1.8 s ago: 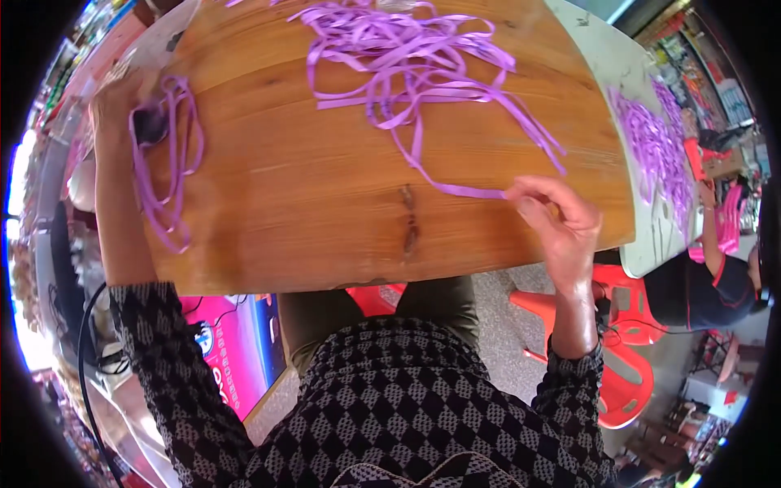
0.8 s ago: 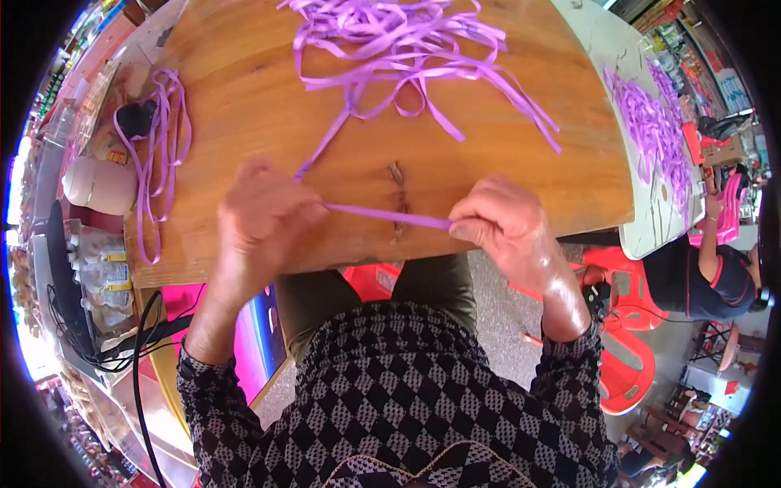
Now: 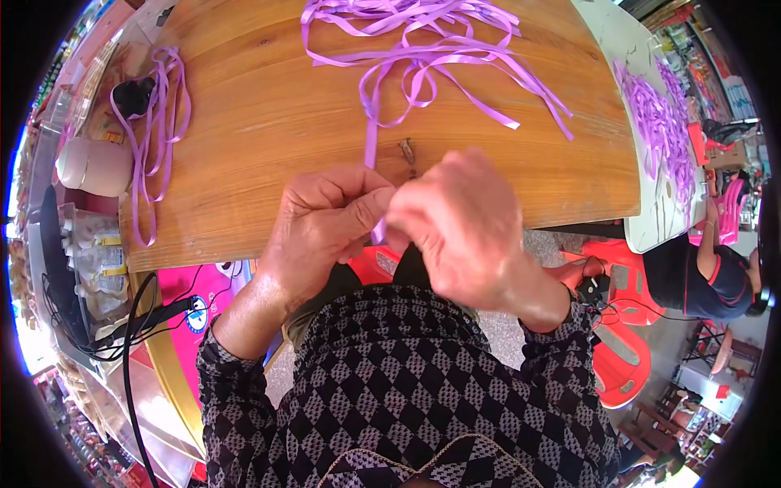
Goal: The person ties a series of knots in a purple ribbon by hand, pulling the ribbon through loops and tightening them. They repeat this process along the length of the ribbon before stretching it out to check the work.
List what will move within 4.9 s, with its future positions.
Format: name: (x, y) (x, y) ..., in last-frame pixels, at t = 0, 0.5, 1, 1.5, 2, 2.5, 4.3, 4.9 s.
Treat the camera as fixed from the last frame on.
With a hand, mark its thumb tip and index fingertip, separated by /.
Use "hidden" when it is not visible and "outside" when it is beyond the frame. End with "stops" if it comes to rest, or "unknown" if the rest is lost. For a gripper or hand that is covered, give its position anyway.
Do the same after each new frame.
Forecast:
purple satin ribbon: (371, 152) (379, 187) (369, 202) (383, 199) (391, 189) (393, 214) (386, 220) (399, 224)
left hand: (391, 181)/(399, 205) (395, 210)/(392, 199) (374, 210)/(372, 197) (386, 206)/(390, 217) (391, 204)/(393, 216) (394, 205)/(405, 224) (350, 211)/(339, 165) (387, 228)/(387, 225)
right hand: (402, 212)/(413, 213) (402, 188)/(400, 188) (406, 203)/(396, 196) (410, 215)/(409, 206) (403, 224)/(404, 202) (420, 223)/(427, 217) (409, 225)/(410, 221) (420, 220)/(421, 217)

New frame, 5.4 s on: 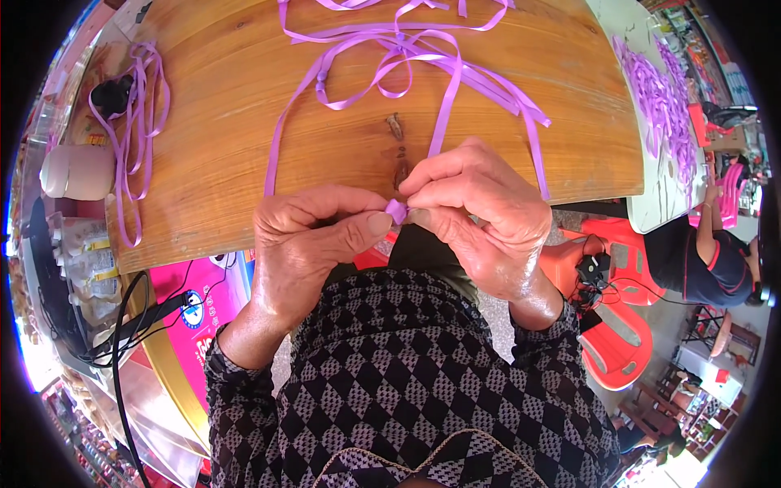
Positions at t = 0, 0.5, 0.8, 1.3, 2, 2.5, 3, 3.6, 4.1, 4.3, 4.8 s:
purple satin ribbon: (395, 211) (404, 215) (406, 220) (414, 222) (418, 222) (430, 225) (279, 216) stops
left hand: (384, 220)/(387, 206) (398, 224)/(398, 213) (397, 226)/(397, 212) (406, 225)/(407, 219) (410, 230)/(409, 222) (419, 230)/(420, 226) (412, 237)/(411, 239) (410, 243)/(409, 243) (417, 253)/(408, 264) (412, 261)/(396, 268) (404, 253)/(402, 250)
right hand: (417, 211)/(419, 200) (425, 215)/(429, 201) (426, 222)/(426, 209) (429, 223)/(436, 215) (432, 223)/(438, 212) (441, 228)/(449, 209) (424, 251)/(427, 221) (422, 256)/(429, 236) (425, 257)/(437, 249) (428, 260)/(438, 254) (427, 255)/(431, 240)

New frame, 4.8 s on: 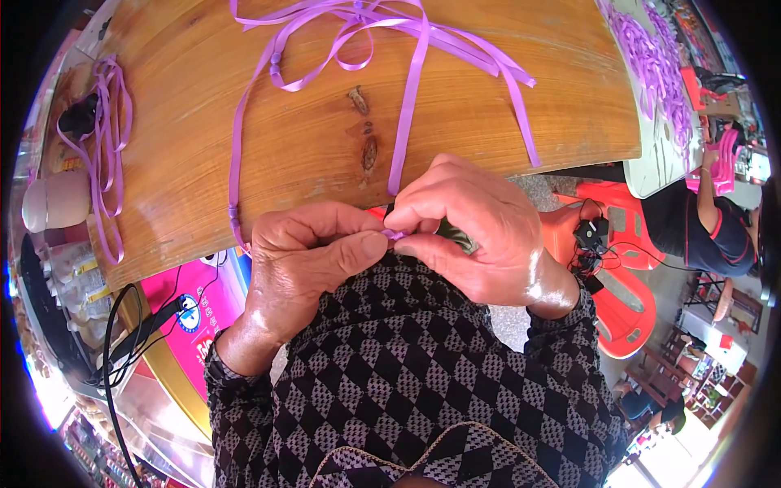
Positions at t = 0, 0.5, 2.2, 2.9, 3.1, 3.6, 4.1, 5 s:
purple satin ribbon: (236, 217) (236, 216) (238, 216) (235, 217) (235, 216) (232, 214) (220, 207) (182, 107)
left hand: (379, 239)/(378, 234) (378, 218)/(386, 220) (381, 229)/(385, 233) (387, 254)/(389, 251) (366, 225)/(369, 224) (353, 242)/(356, 236) (186, 179)/(192, 179) (83, 144)/(66, 143)
right hand: (404, 239)/(404, 223) (411, 231)/(407, 206) (412, 225)/(387, 205) (423, 243)/(420, 231) (431, 185)/(418, 183) (377, 241)/(380, 230) (421, 39)/(409, 21) (315, 55)/(317, 48)

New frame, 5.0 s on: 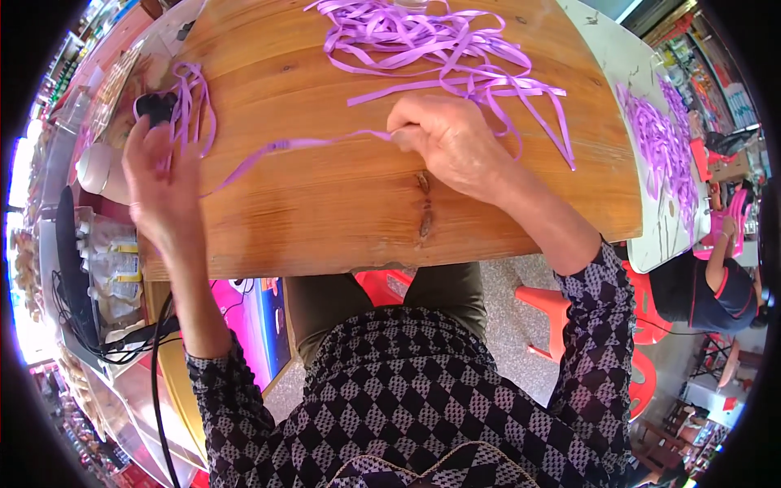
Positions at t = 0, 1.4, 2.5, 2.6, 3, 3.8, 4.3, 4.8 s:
purple satin ribbon: (278, 146) (385, 187) (388, 247) (384, 244) (391, 248) (408, 249) (411, 244) (414, 242)
left hand: (176, 139)/(155, 128) (350, 214)/(351, 219) (410, 281)/(407, 264) (407, 257)/(396, 230) (395, 253)/(390, 236) (391, 223)/(406, 243) (398, 231)/(405, 258) (403, 230)/(410, 254)
right hand: (396, 136)/(398, 131) (501, 155)/(504, 153) (417, 218)/(410, 219) (415, 217)/(410, 219) (409, 236)/(394, 228) (417, 257)/(423, 237) (417, 257)/(428, 240) (420, 258)/(427, 243)

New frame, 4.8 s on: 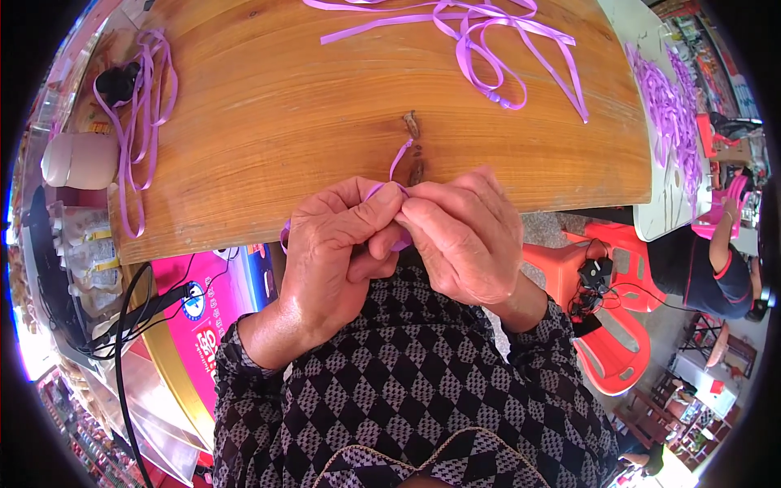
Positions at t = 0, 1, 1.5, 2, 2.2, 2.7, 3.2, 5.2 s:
purple satin ribbon: (400, 195) (351, 234) (424, 231) (423, 222) (429, 222) (429, 226) (436, 233) (420, 269)
left hand: (386, 181)/(396, 210) (229, 186)/(250, 165) (415, 250)/(418, 220) (413, 228)/(418, 220) (413, 227)/(420, 217) (421, 232)/(425, 224) (425, 227)/(433, 235) (409, 272)/(402, 271)
right hand: (408, 214)/(415, 197) (470, 228)/(481, 219) (458, 234)/(463, 232) (455, 222)/(452, 220) (451, 218)/(455, 209) (447, 227)/(451, 216) (451, 226)/(455, 216) (443, 260)/(447, 251)

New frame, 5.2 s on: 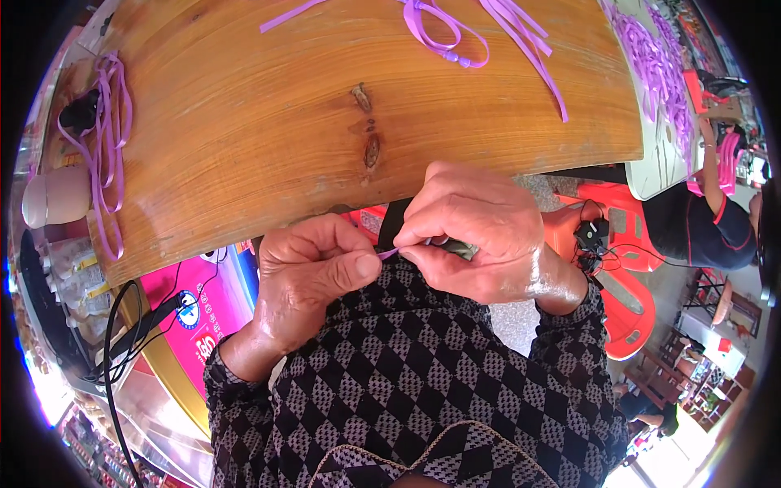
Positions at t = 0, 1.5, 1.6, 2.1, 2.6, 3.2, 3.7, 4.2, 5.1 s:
purple satin ribbon: (387, 254) (396, 238) (396, 236) (396, 242) (400, 242) (393, 235) (384, 227) (309, 185) (385, 208)
left hand: (375, 258)/(369, 257) (389, 247)/(388, 235) (388, 246)/(387, 234) (385, 239)/(393, 241) (391, 247)/(396, 245) (392, 267)/(395, 271) (364, 247)/(376, 247) (73, 163)/(82, 136) (369, 221)/(371, 186)
right hand: (413, 242)/(412, 232) (415, 231)/(407, 227) (416, 231)/(406, 225) (403, 255)/(394, 225) (407, 240)/(389, 228) (428, 276)/(414, 242) (404, 260)/(374, 208) (472, 224)/(462, 193) (398, 218)/(395, 182)

